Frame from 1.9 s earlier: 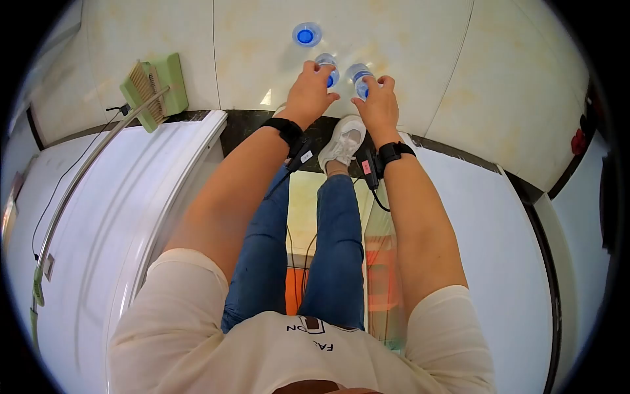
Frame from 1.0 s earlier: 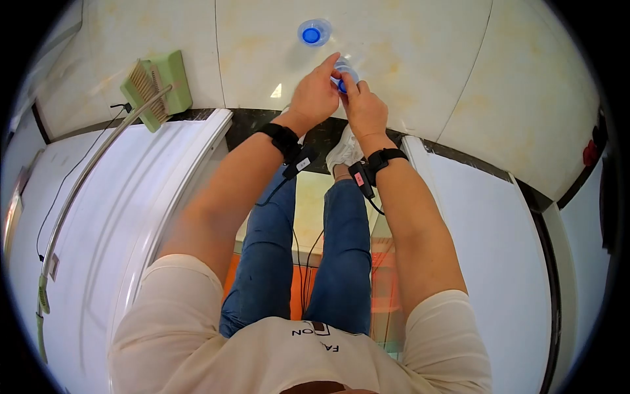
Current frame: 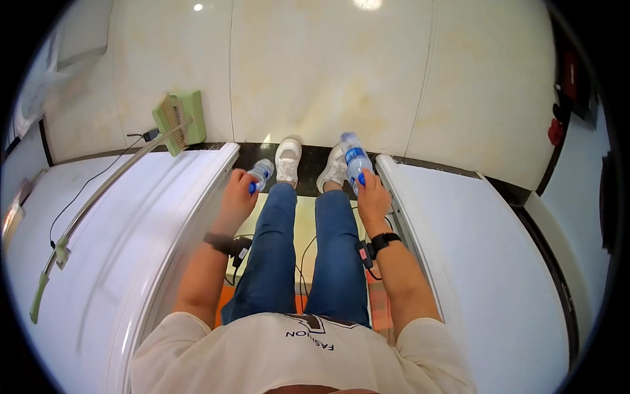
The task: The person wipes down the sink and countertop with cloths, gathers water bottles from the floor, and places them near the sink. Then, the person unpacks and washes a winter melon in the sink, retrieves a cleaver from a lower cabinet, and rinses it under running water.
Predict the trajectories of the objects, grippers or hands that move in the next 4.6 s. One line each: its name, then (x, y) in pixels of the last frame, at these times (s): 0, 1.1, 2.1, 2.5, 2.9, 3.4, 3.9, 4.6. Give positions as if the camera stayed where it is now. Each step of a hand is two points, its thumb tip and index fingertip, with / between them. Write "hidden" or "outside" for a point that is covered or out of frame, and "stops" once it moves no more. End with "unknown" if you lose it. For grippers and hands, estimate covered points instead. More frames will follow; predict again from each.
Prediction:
clear water bottle with blue cap: (260, 174) (293, 302) (313, 371) outside outside outside (359, 393) outside
clear water bottle with blue cap: (355, 160) (358, 384) outside outside outside outside outside outside
clear water bottle with blue cap: hidden hidden (258, 387) outside (266, 393) outside outside outside
left hand: (255, 190)/(254, 180) (280, 319)/(290, 317) (314, 380)/(322, 381) outside outside outside outside outside
right hand: (360, 181)/(364, 170) (344, 369)/(356, 370) (262, 388)/(266, 391) outside outside outside outside outside

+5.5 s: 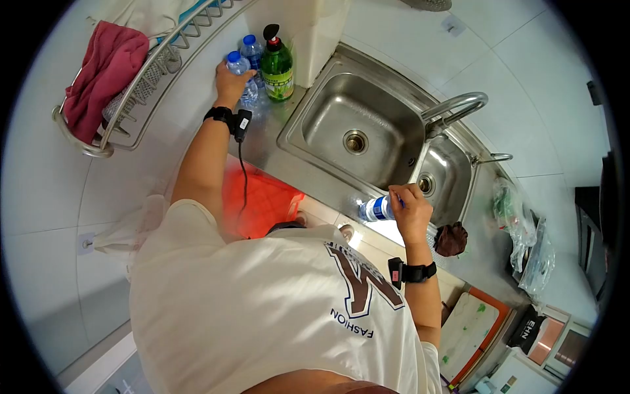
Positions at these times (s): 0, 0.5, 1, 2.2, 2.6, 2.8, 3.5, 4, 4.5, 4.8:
clear water bottle with blue cap: (378, 209) (360, 204) (289, 151) (229, 97) (229, 96) (227, 93) (229, 89) stops
left hand: (253, 72)/(228, 60) (344, 191)/(348, 160) (297, 152)/(290, 134) (239, 94)/(208, 78) (241, 107)/(223, 105) (238, 101)/(238, 104) (239, 91)/(241, 97) (244, 99)/(243, 99) (250, 116)/(246, 111) (281, 162)/(285, 158)
right hand: (392, 191)/(393, 188) (365, 187)/(367, 183) (395, 206)/(405, 185) (395, 262)/(400, 257) (396, 280)/(401, 277) (396, 286)/(400, 283) (394, 283)/(394, 280) (395, 271)/(398, 267) (395, 278)/(398, 274) (388, 282)/(391, 279)

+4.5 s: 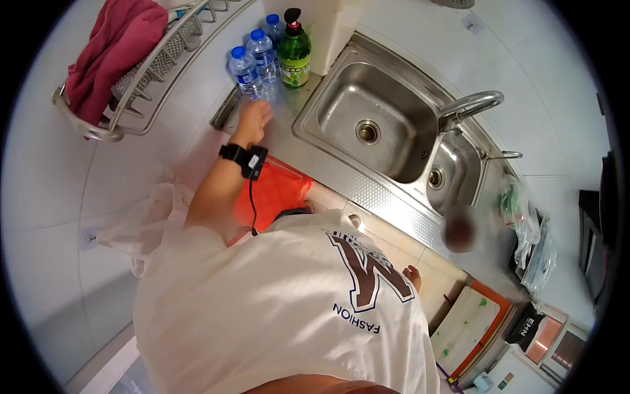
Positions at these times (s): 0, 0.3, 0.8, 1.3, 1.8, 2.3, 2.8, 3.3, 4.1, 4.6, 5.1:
dark brown cloth: (459, 230) (459, 230) (459, 230) (459, 230) (459, 230) (462, 229) (453, 225) (511, 271) (529, 277) (517, 276) (519, 290)
light green cloth: hidden hidden hidden (470, 245) (470, 245) (470, 245) (457, 225) (509, 250) (517, 242) (496, 225) (495, 258)
left hand: (264, 102)/(260, 97) (297, 150)/(301, 146) (332, 185)/(334, 181) (400, 252)/(399, 244) (446, 282)/(444, 274) (468, 247)/(474, 233) (467, 226)/(467, 219) (526, 266)/(526, 263) (530, 293)/(544, 276) (537, 268)/(535, 268) (528, 275)/(529, 277)
right hand: (404, 270)/(407, 266) (398, 274)/(400, 270) (394, 287)/(397, 282) (392, 335)/(393, 333) (384, 349)/(382, 347) (410, 348)/(408, 348) (473, 312)/(472, 308) (526, 271)/(517, 263) (542, 277)/(533, 267) (523, 291)/(517, 280) (530, 310)/(533, 290)

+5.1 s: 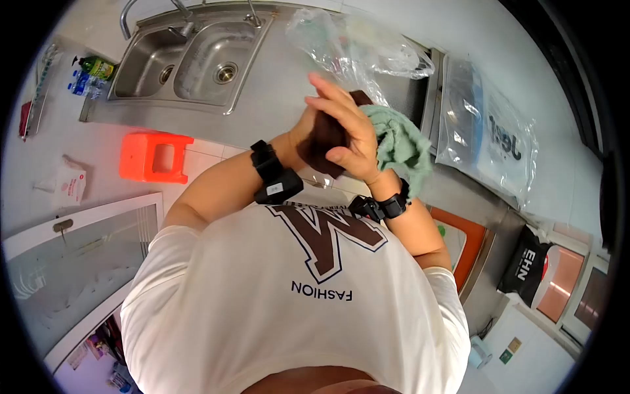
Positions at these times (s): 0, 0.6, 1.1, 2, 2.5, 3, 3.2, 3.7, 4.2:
dark brown cloth: (330, 136) (356, 120) (357, 123) (367, 147) (363, 148) (307, 98) (334, 120) (293, 111) (270, 106)
light green cloth: (399, 146) (310, 90) (310, 90) (310, 90) (310, 90) (269, 118) (269, 116) (269, 111) hidden
left hand: (337, 93)/(356, 102) (346, 82)/(370, 92) (354, 129)/(358, 119) (348, 141)/(354, 126) (335, 139)/(342, 133) (296, 104)/(305, 92) (320, 151)/(332, 140) (281, 130)/(294, 119) (258, 118)/(267, 108)
right hand: (329, 163)/(309, 99) (342, 96)/(347, 80) (369, 117)/(368, 109) (364, 178)/(379, 151) (364, 183)/(382, 154) (362, 188)/(386, 149) stops

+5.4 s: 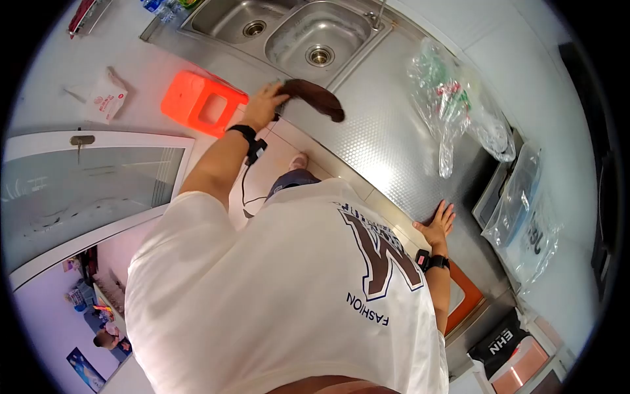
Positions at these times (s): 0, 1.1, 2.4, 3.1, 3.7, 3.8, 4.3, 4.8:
dark brown cloth: (308, 97) (200, 34) (223, 52) (158, 27) (152, 27) (153, 26) (163, 26) (184, 31)
light green cloth: (280, 108) (198, 62) hidden hidden hidden hidden hidden hidden
left hand: (272, 106)/(287, 97) (216, 51)/(221, 44) (245, 79)/(244, 64) (169, 38)/(170, 34) (174, 39)/(174, 34) (168, 39)/(169, 35) (177, 45)/(181, 38) (190, 55)/(199, 45)
right hand: (414, 226)/(445, 200) (380, 239)/(399, 236) (383, 194)/(380, 197) (303, 146)/(307, 149) (286, 144)/(293, 146) (285, 140)/(292, 142) (270, 162)/(279, 160) (260, 155)/(272, 156)

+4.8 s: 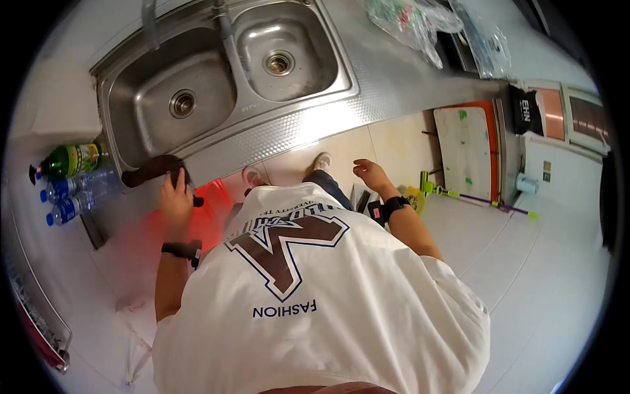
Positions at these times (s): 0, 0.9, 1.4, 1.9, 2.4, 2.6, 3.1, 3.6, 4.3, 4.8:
dark brown cloth: (160, 171) (410, 108) (398, 97) (316, 109) (287, 102) (284, 100) (336, 91) (338, 104) stops
light green cloth: hidden (412, 129) (399, 115) (325, 132) (310, 115) (310, 113) (330, 106) (353, 99) stops
clear plastic bag with winter melon: (408, 18) (408, 18) (408, 18) (408, 18) (408, 18) (408, 18) (416, 23) (443, 47) (440, 28) (435, 25)
left hand: (184, 186)/(180, 168) (402, 113)/(413, 91) (379, 111)/(397, 95) (301, 133)/(311, 106) (288, 123)/(277, 97) (292, 120)/(276, 105) (353, 95)/(329, 80) (452, 72)/(441, 55) (464, 55)/(478, 43) (440, 51)/(441, 46)
right hand: (356, 170)/(356, 162) (411, 213)/(409, 210) (407, 219)/(406, 216) (421, 176)/(420, 173) (442, 77)/(441, 68) (433, 58)/(438, 47) (435, 66)/(430, 56) (463, 95)/(458, 88) (456, 55)/(470, 41) (461, 61)/(467, 43)

